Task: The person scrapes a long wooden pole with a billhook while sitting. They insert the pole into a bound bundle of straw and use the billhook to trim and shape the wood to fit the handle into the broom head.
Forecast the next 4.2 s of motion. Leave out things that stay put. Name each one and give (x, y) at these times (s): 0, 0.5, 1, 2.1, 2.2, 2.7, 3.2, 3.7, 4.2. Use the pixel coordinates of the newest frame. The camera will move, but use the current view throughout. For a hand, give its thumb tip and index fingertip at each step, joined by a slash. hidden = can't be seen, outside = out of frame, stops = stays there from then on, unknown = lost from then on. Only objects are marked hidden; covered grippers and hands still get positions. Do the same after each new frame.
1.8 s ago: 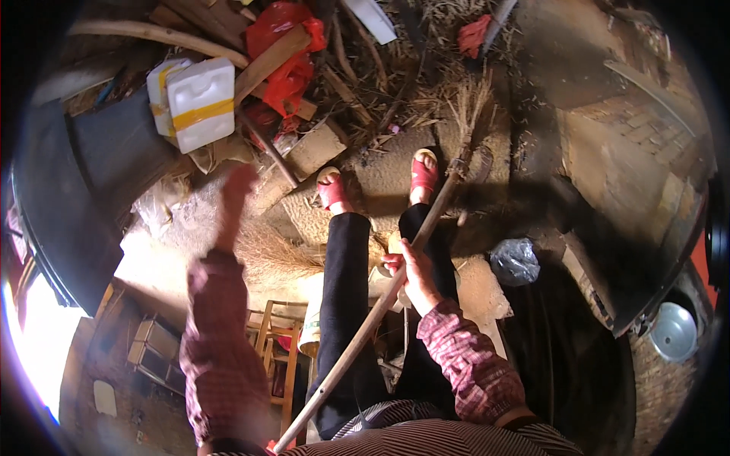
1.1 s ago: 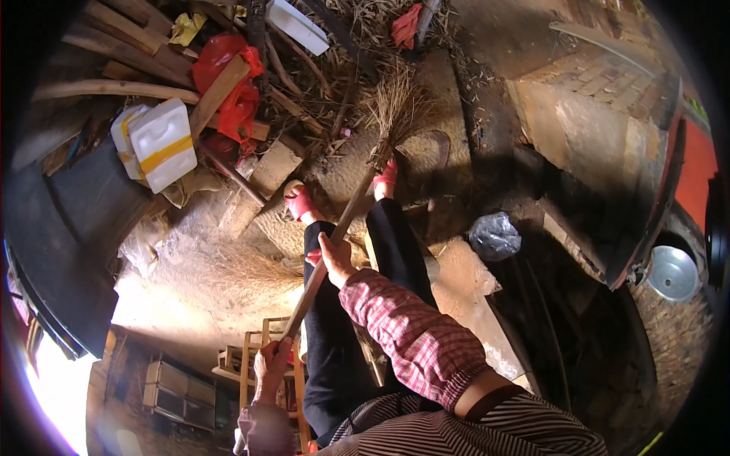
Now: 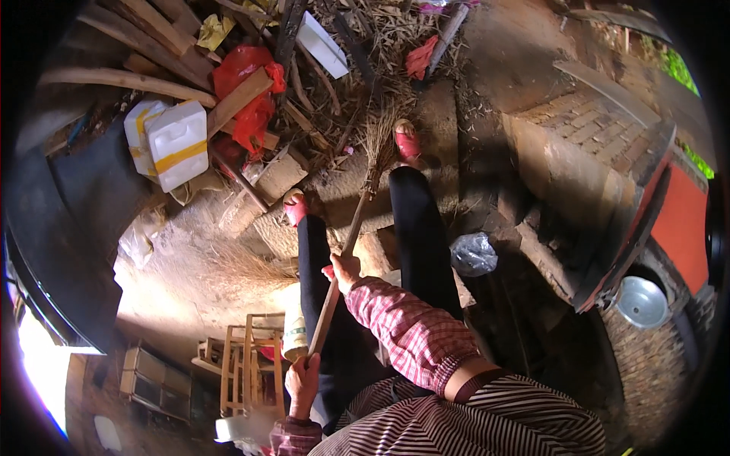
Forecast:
long wooden pole: (335, 287) (394, 279) (405, 296) (372, 311) (365, 313) (359, 310) (373, 300) (398, 296) (392, 293)
worn straw broom head: (378, 142) (392, 136) (398, 139) (373, 155) (367, 154) (353, 163) (359, 149) (375, 139) (371, 139)
left hand: (316, 355)/(311, 365) (414, 331)/(410, 336) (420, 345)/(415, 341) (371, 340)/(379, 339) (362, 339)/(370, 338) (358, 336)/(364, 331) (392, 335)/(387, 327) (421, 337)/(411, 329) (416, 339)/(408, 333)
right hand: (330, 252)/(330, 262) (375, 235)/(363, 240) (385, 245)/(384, 247) (361, 259)/(362, 252) (356, 256)/(357, 252) (351, 258)/(353, 257) (354, 246)/(355, 252) (372, 250)/(373, 255) (369, 247)/(369, 252)

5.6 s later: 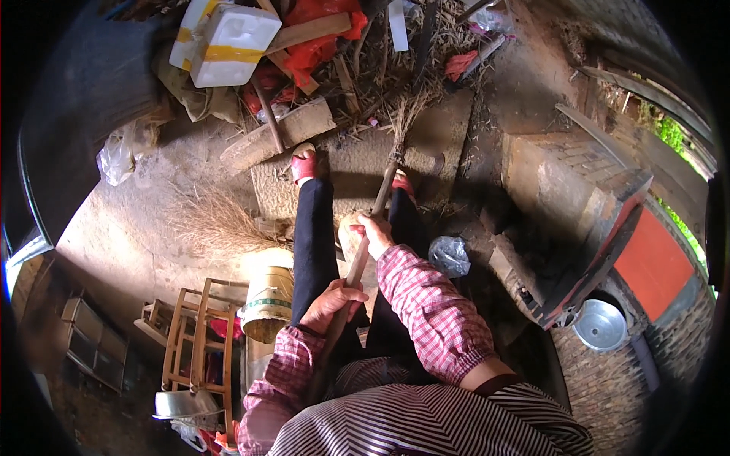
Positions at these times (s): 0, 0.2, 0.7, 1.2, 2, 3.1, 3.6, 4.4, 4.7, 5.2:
long wooden pole: (357, 268) (358, 267) (351, 255) (316, 196) (327, 132) (395, 109) (401, 98) (406, 101) (400, 109) (368, 165)
worn straw broom head: (404, 123) (406, 124) (423, 120) (408, 119) (376, 121) hidden hidden hidden hidden hidden
left hand: (367, 294)/(359, 298) (368, 297)/(361, 297) (344, 284)/(332, 269) (328, 195)/(318, 190) (315, 175)/(310, 179) (379, 397)/(393, 402) (375, 405)/(381, 403) (393, 407)/(394, 401) (405, 397)/(407, 391) (359, 259)/(332, 243)
right hand: (358, 213)/(356, 216) (355, 217)/(355, 221) (364, 205)/(357, 219) (353, 155)/(332, 168) (347, 113)/(329, 124) (402, 108)/(369, 115) (413, 94)/(376, 102) (414, 101)/(379, 107) (406, 107)/(369, 112) (390, 167)/(364, 167)

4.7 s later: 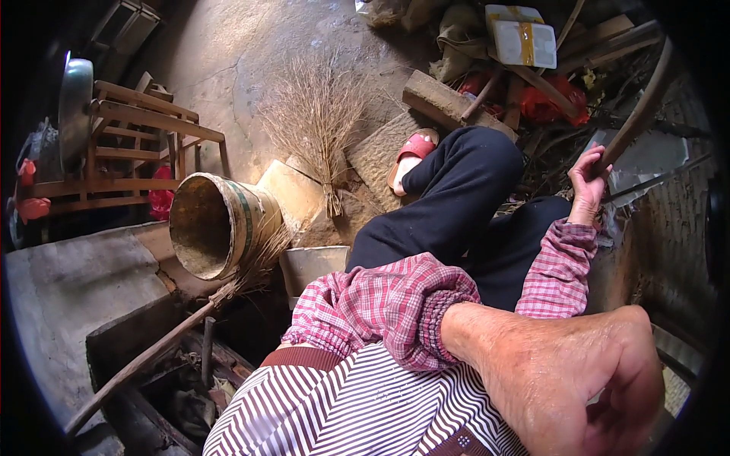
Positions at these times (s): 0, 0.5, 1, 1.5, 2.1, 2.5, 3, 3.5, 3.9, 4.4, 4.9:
long wooden pole: (610, 154) (586, 150) (551, 122) (522, 124) (513, 118) (537, 121) (663, 225) (682, 251) (675, 272) (689, 267) (680, 267)
worn straw broom head: hidden hidden (582, 235) (568, 213) (561, 206) (578, 212) (652, 268) (655, 290) (653, 299) (646, 310) (652, 303)
billhook with wooden handle: (493, 300) (493, 300) (493, 300) (493, 300) (483, 301) (513, 298) (534, 302) (600, 282) (576, 278) (568, 284) (613, 274)
left hand: outside (605, 144)/(593, 108) (554, 75)/(549, 89) (529, 58)/(514, 67) (527, 57)/(513, 67) (543, 69)/(535, 82) (691, 202)/(672, 206) unknown
right hand: (610, 160)/(593, 136) (594, 170)/(581, 149) (501, 298)/(497, 299) (453, 307)/(450, 316) (443, 308)/(442, 323) (481, 311)/(472, 319) (515, 299)/(503, 299) (559, 290)/(560, 289) (546, 284)/(552, 286) (539, 287)/(541, 285) (582, 286)/(586, 285)

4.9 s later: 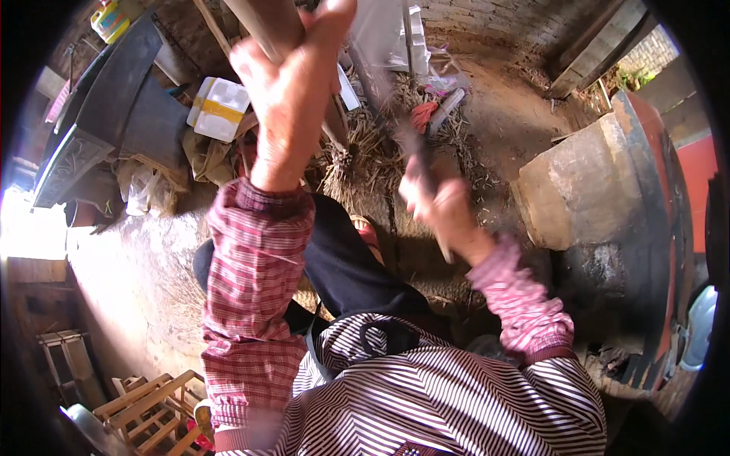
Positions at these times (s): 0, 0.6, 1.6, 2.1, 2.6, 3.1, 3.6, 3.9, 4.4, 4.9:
long wooden pole: (314, 97) (316, 85) (399, 46) (299, 149) (273, 173) (325, 149) (365, 107) (386, 110) (355, 106) (376, 82)
worn straw broom head: (356, 162) (352, 163) (377, 162) (412, 137) (413, 129) (403, 156) (387, 160) (391, 167) (392, 173) (415, 157)
billhook with wooden handle: (413, 148) (522, 46) (425, 186) (408, 198) (406, 205) (409, 204) (480, 110) (409, 212) (539, 84) (421, 210)
left hand: (334, 14)/(333, 58) (318, 3)/(325, 46) outside/(415, 4) (130, 166)/(194, 188) (70, 237)/(131, 238) (140, 141)/(214, 179) outside/(281, 62) outside/(340, 69) outside/(303, 60) outside/(313, 25)
right hand: (416, 189)/(420, 182) (448, 66)/(445, 52) (430, 200)/(435, 196) (404, 238)/(406, 231) (403, 251)/(407, 240) (413, 231)/(421, 218) (443, 151)/(442, 141) (416, 246)/(423, 238) (487, 95)/(488, 76) (416, 242)/(422, 242)

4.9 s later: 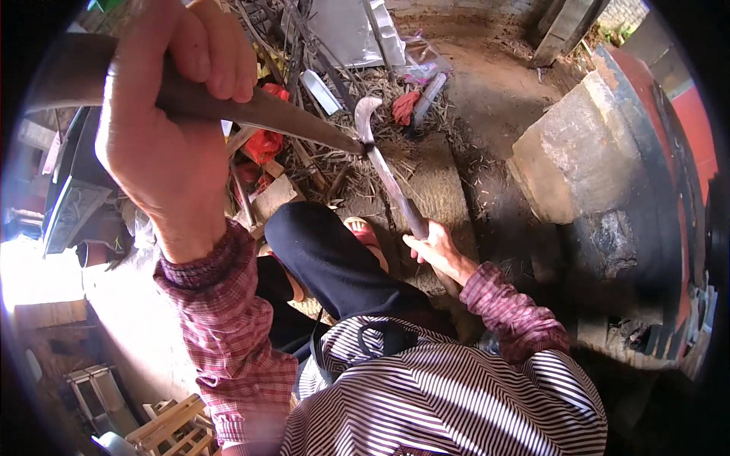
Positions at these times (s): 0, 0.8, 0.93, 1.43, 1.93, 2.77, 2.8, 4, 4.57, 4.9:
long wooden pole: (257, 109) (263, 175) (262, 173) (259, 146) (199, 113) (256, 216) (255, 217) (276, 253) (279, 245) (235, 179)
worn straw broom head: (382, 154) (360, 164) (356, 166) (350, 165) (383, 186) stops
billhook with wooden handle: (404, 205) (387, 209) (382, 214) (463, 78) (429, 174) (422, 236) (420, 234) (349, 132) (368, 141) (406, 133)
left hand: (152, 8)/(185, 81) (200, 129)/(226, 171) (201, 124)/(228, 171) (236, 79)/(259, 120) (70, 70)/(103, 119) (176, 245)/(192, 256) (178, 244)/(193, 256) (254, 254)/(264, 256) (303, 246)/(282, 238) (247, 181)/(237, 192)
right hand: (406, 238)/(413, 237) (397, 241)/(404, 233) (393, 241)/(401, 231) (400, 142)/(411, 115) (424, 216)/(428, 209) (423, 266)/(431, 264) (420, 264)/(427, 263) (336, 183)/(350, 158) (356, 171)/(364, 160) (391, 164)/(390, 160)

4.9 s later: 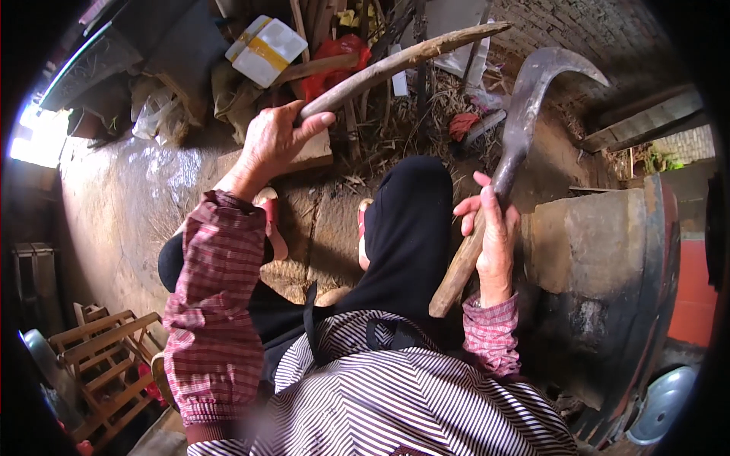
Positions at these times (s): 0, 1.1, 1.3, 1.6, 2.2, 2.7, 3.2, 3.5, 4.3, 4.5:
long wooden pole: (314, 111) (353, 216) (360, 219) (342, 221) (296, 244) (290, 263) (262, 240) (175, 227) (158, 165) (162, 160)
billhook with wooden handle: (510, 165) (448, 202) (435, 226) (426, 198) (394, 180) (389, 185) (388, 181) (358, 151) (255, 161) (250, 165)
left hand: (332, 121)/(303, 125) (355, 213)/(339, 252) (361, 217)/(346, 253) (358, 216)/(346, 244) (329, 224)/(319, 236) (309, 290)/(314, 274) (249, 254)/(250, 225) (178, 234)/(176, 200) (155, 165)/(154, 159) (161, 162)/(159, 156)
right hand: (490, 186)/(477, 177) (454, 252)/(447, 247) (442, 262)/(437, 259) (444, 236)/(451, 234) (428, 204)/(440, 205) (410, 210)/(419, 201) (406, 210)/(414, 192) (375, 193)/(380, 162) (261, 172)/(263, 168) (255, 174)/(258, 173)

